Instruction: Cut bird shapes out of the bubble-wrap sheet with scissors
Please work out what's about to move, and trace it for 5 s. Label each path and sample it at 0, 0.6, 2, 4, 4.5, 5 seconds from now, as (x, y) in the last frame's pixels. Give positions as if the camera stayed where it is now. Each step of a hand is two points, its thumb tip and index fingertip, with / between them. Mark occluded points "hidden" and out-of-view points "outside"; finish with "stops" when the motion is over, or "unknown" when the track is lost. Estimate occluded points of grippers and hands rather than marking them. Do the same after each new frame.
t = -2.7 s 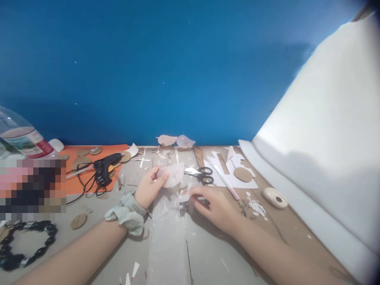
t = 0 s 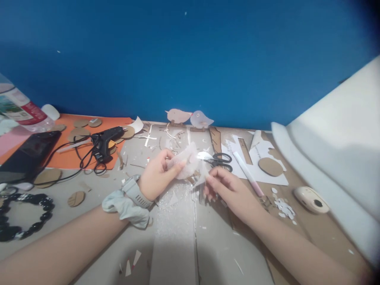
black-handled scissors: (215, 160) (215, 160) (215, 160) (209, 191) (204, 194) (201, 191)
translucent white bird cutout: (185, 164) (187, 163) (198, 172) (183, 174) stops
small translucent sheet scrap: (201, 174) (201, 174) (198, 185) (179, 154) (189, 178) (190, 177)
left hand: (185, 162)/(176, 165) (185, 161)/(177, 166) (191, 178)/(193, 182) (173, 158)/(181, 170) (187, 173)/(186, 187) (186, 170)/(185, 185)
right hand: (208, 176)/(210, 187) (207, 175)/(209, 186) (203, 187)/(203, 196) (205, 209)/(198, 191) (203, 211)/(201, 206) (201, 199)/(203, 208)

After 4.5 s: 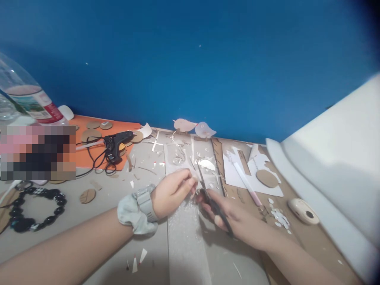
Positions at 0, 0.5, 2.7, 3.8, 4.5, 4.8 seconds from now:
black-handled scissors: (209, 199) (206, 195) hidden (230, 172) stops
small translucent sheet scrap: (195, 184) (196, 182) (187, 164) (187, 170) (198, 197) (199, 195)
left hand: (194, 178)/(192, 192) (194, 176)/(191, 190) (183, 164)/(187, 175) (185, 166)/(186, 177) (175, 164)/(174, 170) (175, 165)/(173, 168)
right hand: (208, 215)/(205, 210) (206, 204)/(207, 212) unknown

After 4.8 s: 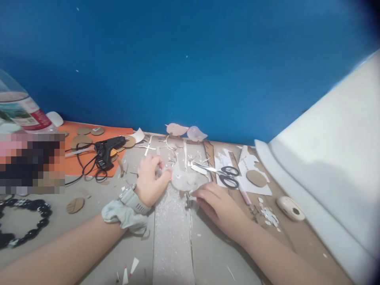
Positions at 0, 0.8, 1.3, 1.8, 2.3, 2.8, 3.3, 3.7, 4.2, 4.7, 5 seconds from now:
translucent white bird cutout: (184, 179) (191, 182) (191, 182) (186, 181) (187, 174) (192, 178) (190, 177) (190, 176) (190, 177) (188, 173) (183, 166)
small translucent sheet scrap: (191, 199) (191, 198) (191, 197) (188, 199) (189, 196) (188, 198) (186, 198) (186, 198) (186, 199) (187, 197) (181, 187)
left hand: (167, 170)/(165, 172) (188, 190)/(187, 195) (186, 184)/(187, 187) (185, 186)/(178, 174) (181, 172)/(176, 173) (185, 177)/(179, 177) (185, 177)/(180, 177) (185, 176)/(180, 176) (185, 177)/(180, 177) (182, 173)/(177, 173) (178, 168)/(173, 170)
right hand: (199, 201)/(192, 199) (200, 200)/(196, 200) (201, 195)/(200, 203) (199, 198)/(196, 206) (199, 193)/(197, 201) (197, 196)/(194, 203) (197, 195)/(195, 203) (197, 195)/(195, 203) (197, 195)/(194, 203) (199, 193)/(196, 201) (211, 183)/(209, 188)

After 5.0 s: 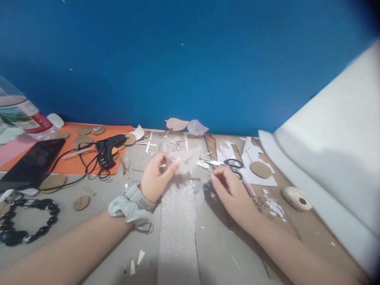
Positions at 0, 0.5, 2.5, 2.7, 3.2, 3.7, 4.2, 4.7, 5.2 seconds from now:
black-handled scissors: (223, 165) (223, 165) (204, 184) (198, 193) stops
translucent white bird cutout: (183, 161) (209, 167) (187, 208) stops
small translucent sheet scrap: (182, 182) (174, 169) (182, 170) (184, 175) (187, 185) (188, 187) (188, 183) stops
left hand: (178, 162)/(174, 165) (178, 170)/(172, 163) (179, 161)/(178, 166) (182, 163)/(182, 170) (185, 170)/(183, 172) (185, 173)/(189, 183) (184, 173)/(184, 187) (183, 174)/(189, 183) (186, 177)/(192, 185)
right hand: (213, 176)/(211, 181) (215, 172)/(215, 181) (206, 195)/(205, 192) (202, 213)/(206, 208) (203, 212)/(204, 209) (201, 207)/(200, 208) (201, 202)/(198, 208) (200, 203)/(208, 212) (201, 201)/(210, 211)

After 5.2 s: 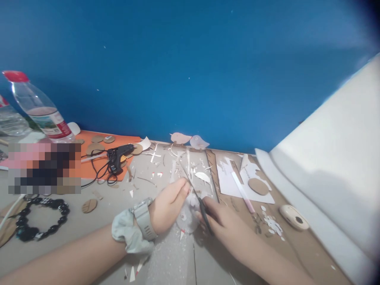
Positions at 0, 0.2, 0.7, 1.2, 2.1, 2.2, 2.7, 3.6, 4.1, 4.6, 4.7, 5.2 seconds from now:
black-handled scissors: (199, 201) (200, 202) (201, 203) (219, 179) (223, 179) (230, 181) stops
translucent white bird cutout: (188, 216) (188, 216) (188, 216) (188, 216) (188, 216) (188, 216) (194, 206) (193, 195) (192, 195) (190, 194) stops
small translucent sheet scrap: (191, 192) (191, 193) (193, 196) (194, 193) (198, 191) (202, 190) (208, 198) (203, 213) (200, 218) (201, 213) stops
left hand: (189, 186)/(194, 194) (189, 188)/(194, 193) (190, 186)/(189, 201) (192, 188)/(192, 203) (196, 188)/(199, 198) (199, 194)/(204, 203) (208, 219)/(195, 198) (194, 190)/(192, 189) (194, 191)/(192, 191) (193, 189)/(190, 188) (193, 188)/(190, 188) (192, 186)/(189, 186)
right hand: (201, 211)/(209, 220) (203, 211)/(210, 219) (203, 212)/(210, 220) (222, 189)/(229, 197) (230, 184)/(224, 181) (218, 196)/(210, 186) (218, 196)/(214, 197) (209, 207)/(213, 215) (209, 208)/(214, 217) (207, 206)/(212, 212) (207, 204)/(212, 211) (206, 200)/(209, 209)

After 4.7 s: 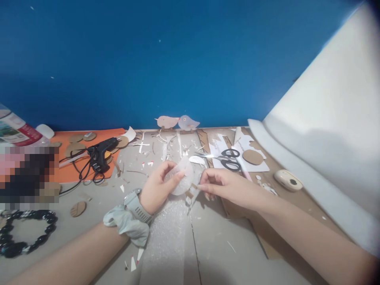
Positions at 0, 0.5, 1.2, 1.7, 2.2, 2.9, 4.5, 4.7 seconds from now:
translucent white bird cutout: (182, 177) (180, 175) (180, 179) (177, 179) (176, 181) (178, 186) (177, 182) (180, 184)
small translucent sheet scrap: (193, 196) (193, 194) (199, 184) (200, 181) (200, 179) (198, 179) (197, 174) (197, 178)
left hand: (183, 171)/(181, 172) (182, 169)/(179, 170) (191, 180)/(185, 174) (191, 178)/(189, 177) (189, 177)/(177, 173) (188, 179)/(189, 178) (188, 174)/(190, 177) (190, 177)/(192, 181)
right hand: (199, 184)/(205, 191) (198, 181)/(203, 189) (200, 173)/(202, 179) (202, 171)/(205, 176) (201, 170)/(200, 171) (201, 169)/(192, 166) (207, 165)/(200, 170) (200, 172)/(201, 179)

